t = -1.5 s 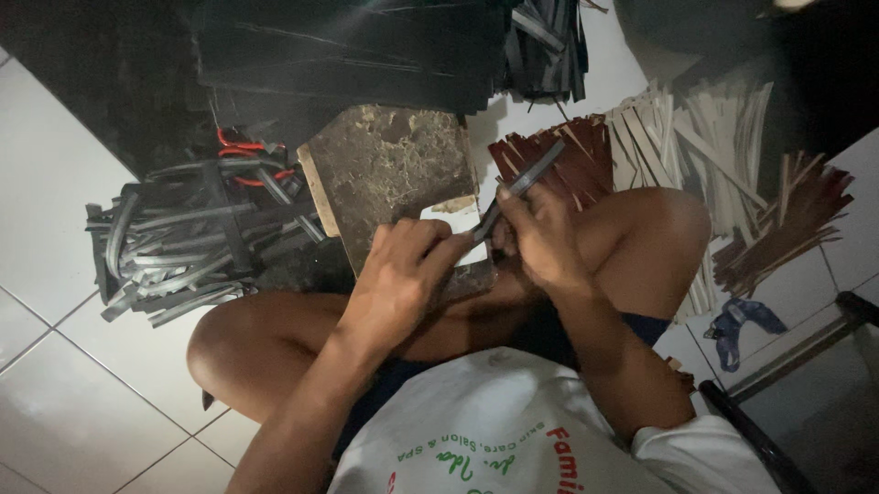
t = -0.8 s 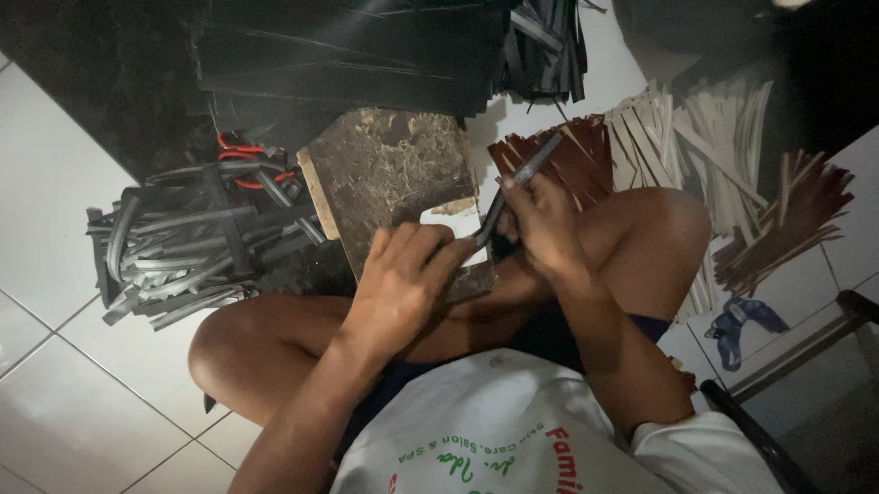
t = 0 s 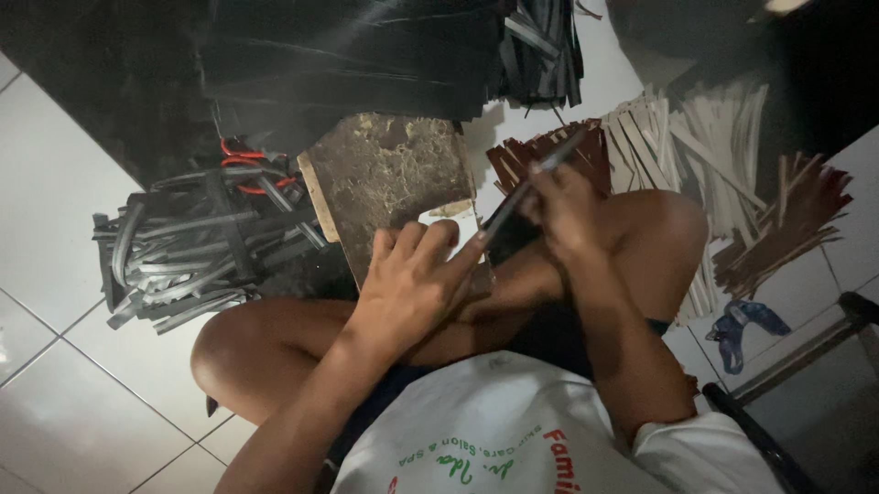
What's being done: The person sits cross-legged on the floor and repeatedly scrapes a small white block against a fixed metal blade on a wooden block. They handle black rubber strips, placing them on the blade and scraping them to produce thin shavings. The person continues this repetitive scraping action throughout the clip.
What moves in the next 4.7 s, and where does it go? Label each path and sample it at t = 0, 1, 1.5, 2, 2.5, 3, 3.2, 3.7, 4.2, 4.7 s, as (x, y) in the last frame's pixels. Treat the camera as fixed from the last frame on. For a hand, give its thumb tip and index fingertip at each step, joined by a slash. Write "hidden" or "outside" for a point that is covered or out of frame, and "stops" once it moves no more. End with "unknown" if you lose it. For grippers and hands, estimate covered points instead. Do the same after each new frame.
black rubber strip: hidden hidden (380, 78) (383, 274) (391, 277) (392, 272) (392, 281) (402, 273) (411, 263) (456, 246)
left hand: (459, 276)/(480, 234) (263, 31)/outside (332, 96)/(348, 54) (419, 291)/(414, 259) (440, 281)/(445, 250) (426, 290)/(442, 252) (432, 290)/(446, 250) (420, 281)/(437, 254) (418, 274)/(438, 246) (423, 270)/(445, 242)
right hand: (537, 169)/(536, 179) (436, 2)/outside (430, 97)/(422, 82) (470, 276)/(454, 264) (486, 255)/(467, 236) (497, 255)/(466, 244) (503, 242)/(486, 224) (479, 217)/(473, 221) (483, 197)/(477, 209) (501, 178)/(497, 191)

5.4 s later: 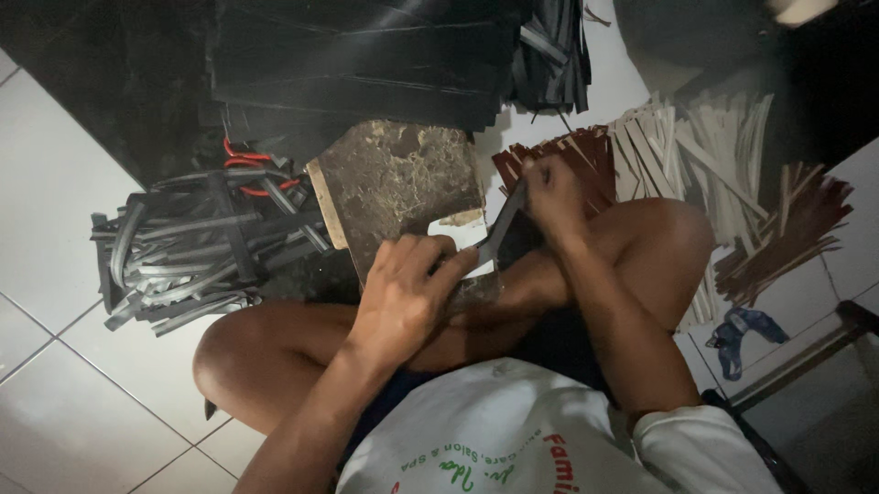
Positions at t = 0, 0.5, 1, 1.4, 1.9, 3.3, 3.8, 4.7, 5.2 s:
black rubber strip: (488, 247) (499, 237) (572, 180) (468, 312) (416, 290) (417, 294) (429, 284) (474, 258) (478, 255)
left hand: (448, 283)/(472, 253) (466, 281)/(482, 251) (500, 285)/(502, 253) (479, 281)/(494, 227) (459, 305)/(456, 265) (443, 299)/(461, 268) stops
right hand: (527, 162)/(531, 171) (535, 151)/(539, 162) (739, 137)/(733, 127) (483, 415)/(482, 392) (496, 278)/(491, 257) (497, 223)/(493, 229) (502, 209)/(498, 215) (501, 183)/(503, 191) (500, 173)/(507, 181)

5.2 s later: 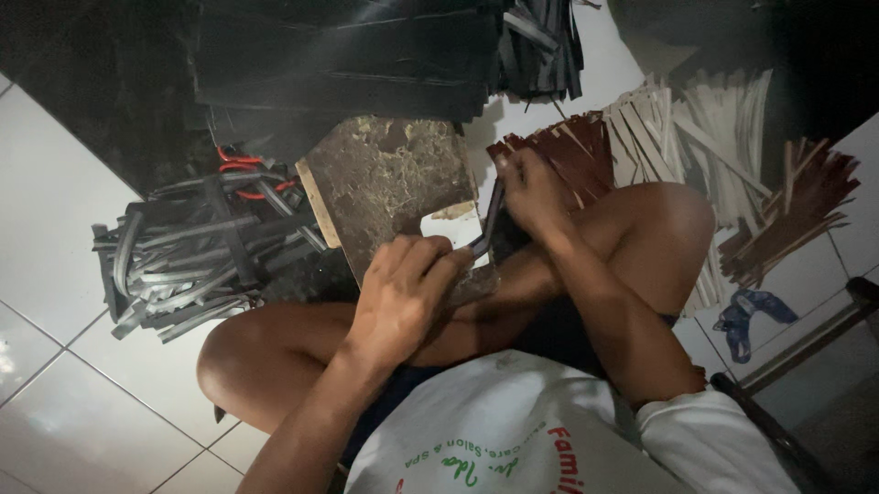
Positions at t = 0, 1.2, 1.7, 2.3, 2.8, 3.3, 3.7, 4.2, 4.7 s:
black rubber strip: (483, 242) (489, 229) (495, 214) (619, 145) hidden hidden hidden hidden hidden
black rubber strip: hidden hidden hidden hidden hidden (357, 96) (405, 264) stops
left hand: (455, 284)/(467, 253) (462, 278)/(472, 248) (469, 280)/(484, 248) (471, 238)/(468, 218) (259, 18)/outside (344, 153)/(354, 114) (457, 272)/(466, 235) (445, 262)/(462, 233) (447, 283)/(463, 244)
right hand: (501, 160)/(508, 168) (502, 145)/(510, 149) (507, 126)/(515, 136) (756, 20)/(747, 20) outside (477, 120)/(472, 107) (494, 263)/(477, 253) (501, 238)/(484, 217) (512, 245)/(489, 234)

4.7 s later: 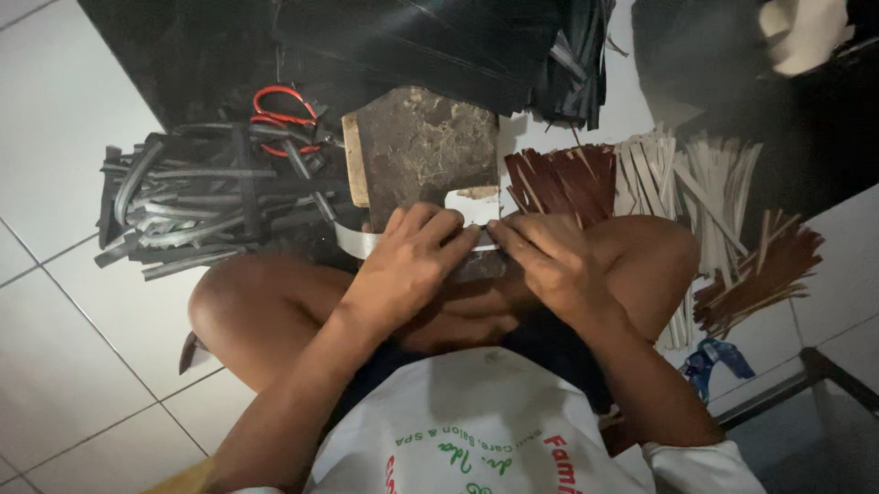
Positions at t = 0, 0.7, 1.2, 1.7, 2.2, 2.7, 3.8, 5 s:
black rubber strip: (419, 244) (428, 251) (447, 249) (483, 240) (496, 239) (504, 229) (458, 214) (425, 237)
left hand: (452, 262)/(475, 229) (457, 257)/(478, 228) (455, 260)/(479, 233) (458, 260)/(481, 230) (460, 269)/(483, 234) (463, 264)/(487, 230) (473, 208)/(483, 163) (455, 254)/(478, 219)
right hand: (517, 242)/(499, 227) (513, 201)/(509, 210) (526, 191)/(520, 199) (531, 177)/(528, 185) (528, 166)/(531, 182) (524, 154)/(530, 166) (464, 362)/(464, 330) (517, 228)/(499, 217)

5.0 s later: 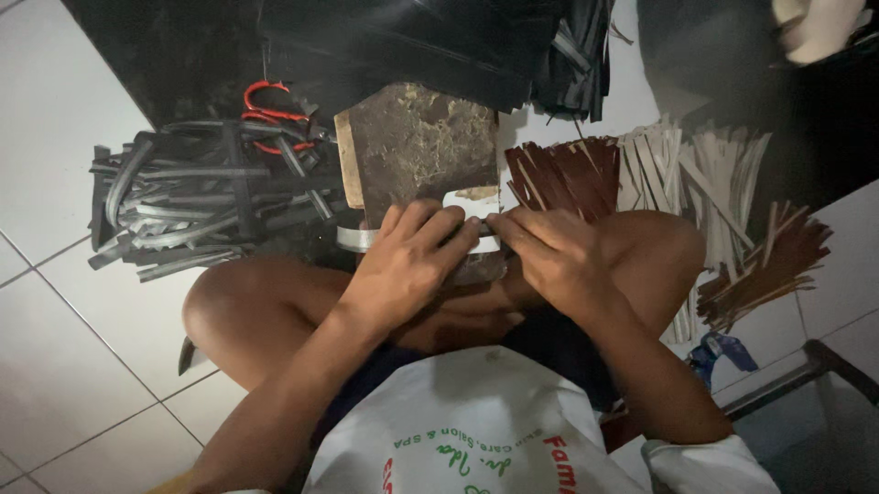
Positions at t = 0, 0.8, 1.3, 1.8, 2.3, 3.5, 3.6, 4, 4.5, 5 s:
black rubber strip: (423, 240) (427, 245) (436, 246) (460, 242) (489, 237) (497, 230) (497, 227) (501, 215) (611, 187) outside
left hand: (453, 256)/(475, 223) (445, 260)/(473, 229) (455, 259)/(481, 229) (470, 293)/(484, 230) (467, 265)/(485, 227) (462, 264)/(490, 231) (463, 264)/(491, 232) (471, 270)/(496, 233) (508, 254)/(508, 228) outside
right hand: (514, 231)/(495, 220) (507, 203)/(504, 213) (518, 193)/(513, 201) (521, 182)/(513, 195) (519, 174)/(516, 190) (516, 165)/(522, 177) (517, 162)/(523, 173) (522, 149)/(532, 162) (715, 121)/(704, 131) outside

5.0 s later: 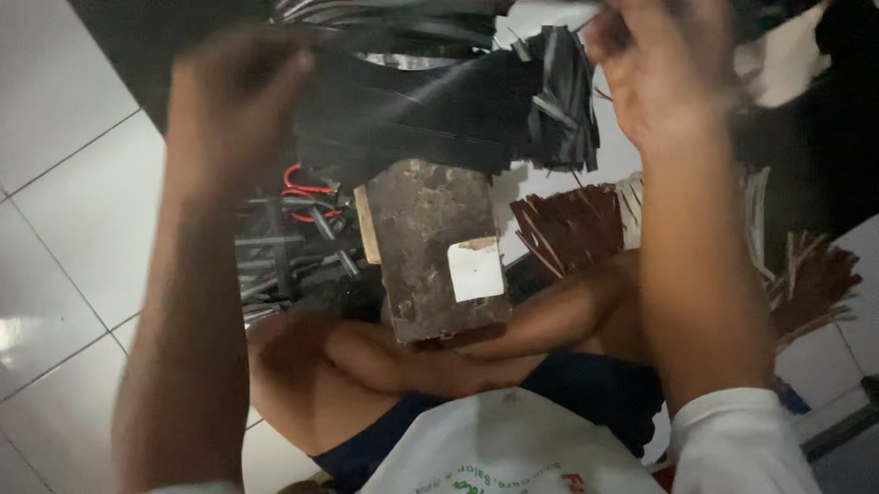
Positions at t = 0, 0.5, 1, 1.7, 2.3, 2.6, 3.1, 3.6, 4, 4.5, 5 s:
black rubber strip: hidden (437, 102) (424, 219) (439, 290) (439, 293) (441, 298) (440, 299) (455, 299) (487, 291) (499, 288) (510, 272)
left hand: (305, 80)/(296, 60) (419, 121)/(450, 69) (366, 240)/(400, 212) (486, 298)/(487, 269) (470, 311)/(486, 280) (482, 301)/(499, 273) (465, 311)/(483, 284) (461, 310)/(479, 282) (463, 313)/(480, 282) (471, 322)/(484, 283) (475, 315)/(490, 280)
right hand: (623, 0)/(623, 10) (473, 122)/(481, 83) (503, 227)/(490, 216) (518, 285)/(506, 263) (528, 289)/(505, 276) (521, 265)/(517, 260) (516, 256)/(512, 262) (524, 241)/(520, 250) (528, 231)/(528, 240) (531, 222)/(535, 232) (532, 209)/(540, 220)

